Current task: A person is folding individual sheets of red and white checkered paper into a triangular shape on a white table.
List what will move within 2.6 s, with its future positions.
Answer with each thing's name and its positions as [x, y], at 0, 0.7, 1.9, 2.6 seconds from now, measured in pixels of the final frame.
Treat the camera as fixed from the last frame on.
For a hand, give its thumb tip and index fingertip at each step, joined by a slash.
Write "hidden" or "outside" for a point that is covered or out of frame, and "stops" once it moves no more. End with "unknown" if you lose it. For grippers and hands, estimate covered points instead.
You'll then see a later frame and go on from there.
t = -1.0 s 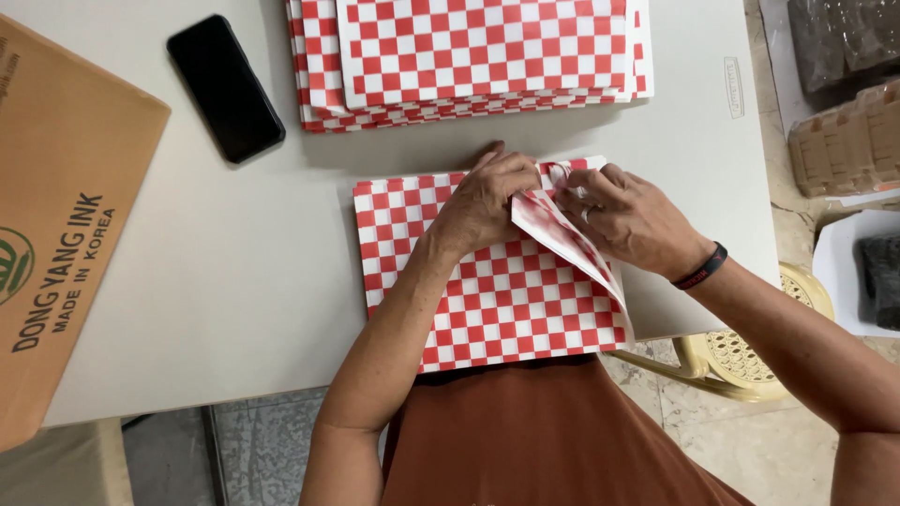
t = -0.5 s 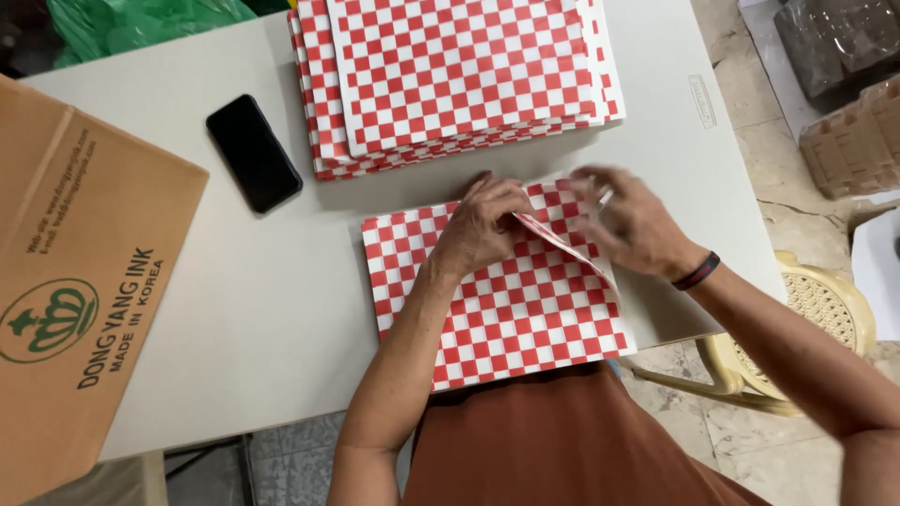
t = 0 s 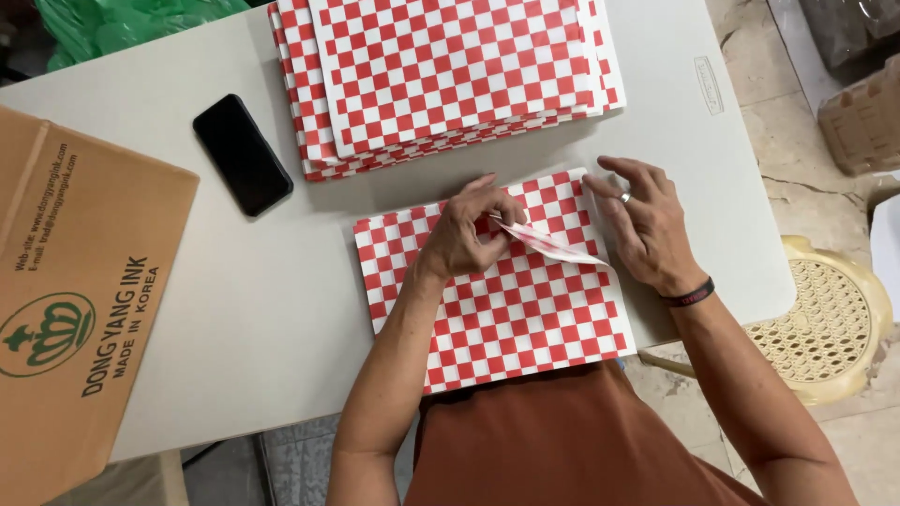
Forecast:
left hand: [509, 234]/[509, 231] [520, 225]/[530, 221] [519, 232]/[526, 177] [530, 227]/[531, 217]
right hand: [615, 201]/[584, 176] [586, 218]/[559, 194] [613, 196]/[582, 172] [613, 194]/[592, 161]

